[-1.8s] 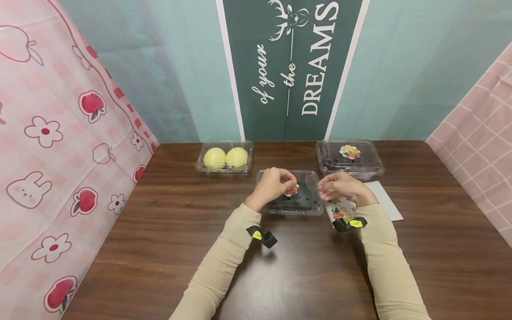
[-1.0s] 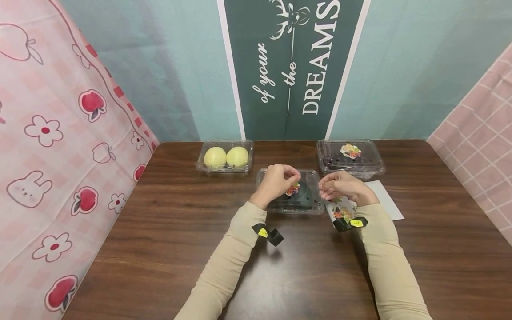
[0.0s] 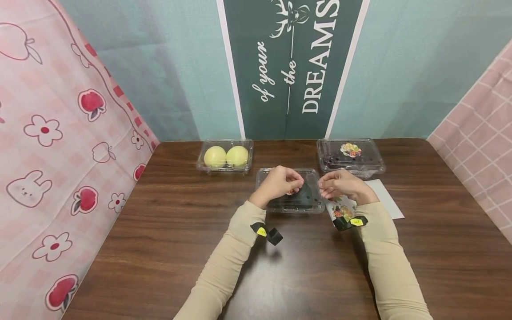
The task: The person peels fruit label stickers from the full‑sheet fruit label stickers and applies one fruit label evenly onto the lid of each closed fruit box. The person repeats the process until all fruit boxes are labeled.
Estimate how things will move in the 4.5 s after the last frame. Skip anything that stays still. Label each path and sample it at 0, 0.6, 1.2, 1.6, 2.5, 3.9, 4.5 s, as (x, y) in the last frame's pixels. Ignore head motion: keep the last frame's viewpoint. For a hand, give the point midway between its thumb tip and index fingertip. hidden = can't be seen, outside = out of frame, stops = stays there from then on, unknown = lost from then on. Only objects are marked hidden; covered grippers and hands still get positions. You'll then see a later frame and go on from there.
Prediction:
left hand: (309, 183) (305, 185) (301, 188) (293, 186) (298, 183) (301, 170) (283, 165)

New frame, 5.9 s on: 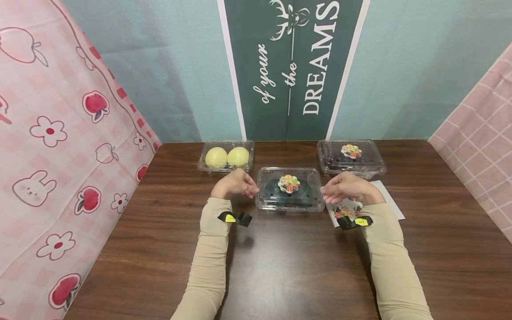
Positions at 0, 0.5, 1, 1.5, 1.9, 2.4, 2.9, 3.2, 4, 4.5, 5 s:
clear box of dark green fruit: (290, 189) (289, 181) (287, 179) (287, 178) (287, 172) (287, 168) (287, 167) (287, 164) (287, 158) stops
colorful fruit label sticker: (289, 184) (288, 176) (287, 173) (286, 172) (286, 164) (286, 162) (286, 160) (287, 157) (286, 152) stops
left hand: (262, 192) (262, 185) (260, 188) (261, 191) (262, 185) (263, 181) (263, 183) (265, 179) (266, 172) (265, 170) (260, 170)
right hand: (329, 195) (326, 184) (326, 188) (327, 193) (325, 182) (324, 179) (321, 182) (320, 180) (318, 174) (316, 174) (305, 181)

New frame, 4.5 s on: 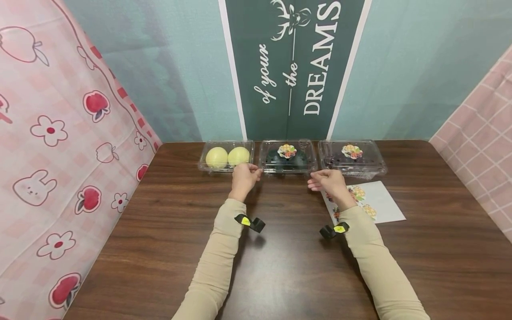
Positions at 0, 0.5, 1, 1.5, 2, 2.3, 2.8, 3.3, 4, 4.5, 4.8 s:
clear box with two yellow fruits: (227, 156) (227, 156) (227, 156) (227, 156) (227, 156) (227, 156) (227, 157) (228, 158) (226, 164) (225, 169) (225, 169)
left hand: (265, 170) (261, 170) (240, 163) (216, 159) (195, 162) (196, 164) (200, 164) (200, 165) (194, 170) stops
right hand: (317, 175) (306, 181) (288, 184) (270, 183) (254, 178) (252, 175) (251, 170) (250, 170) (249, 181) (250, 184) (252, 180)

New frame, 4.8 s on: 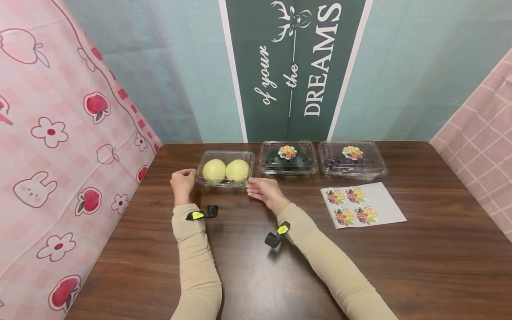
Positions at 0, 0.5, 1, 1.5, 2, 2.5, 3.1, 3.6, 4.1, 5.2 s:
clear box with two yellow fruits: (226, 170) (226, 174) (225, 181) (224, 181) (225, 184) (229, 191) (236, 196) (247, 200) (256, 199) (265, 199)
left hand: (196, 171) (195, 173) (195, 181) (197, 176) (199, 177) (201, 184) (208, 189) (219, 190) (228, 190) (237, 190)
right hand: (252, 181) (252, 188) (253, 196) (254, 187) (255, 191) (260, 196) (270, 202) (282, 206) (293, 205) (304, 199)

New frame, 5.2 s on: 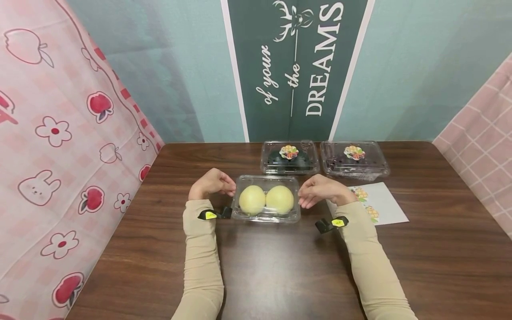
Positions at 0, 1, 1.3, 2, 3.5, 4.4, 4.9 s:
clear box with two yellow fruits: (266, 198) (287, 198) stops
left hand: (238, 189) (257, 189) (259, 189) (259, 186) (263, 177) (265, 177) (268, 174)
right hand: (305, 199) (326, 197) (328, 197) (335, 194) (402, 202) (394, 197) (386, 191)

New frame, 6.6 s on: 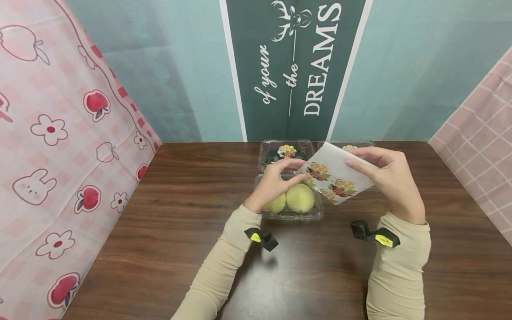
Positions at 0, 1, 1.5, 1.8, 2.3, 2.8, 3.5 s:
white sheet of fruit label stickers: (337, 174) (329, 170) (319, 167) (310, 161) (309, 160) (312, 160) (311, 164)
left hand: (311, 170) (308, 173) (299, 165) (292, 158) (291, 155) (293, 155) (298, 153)
right hand: (354, 158) (349, 155) (354, 151) (350, 151) (327, 158) (322, 156) (316, 160)

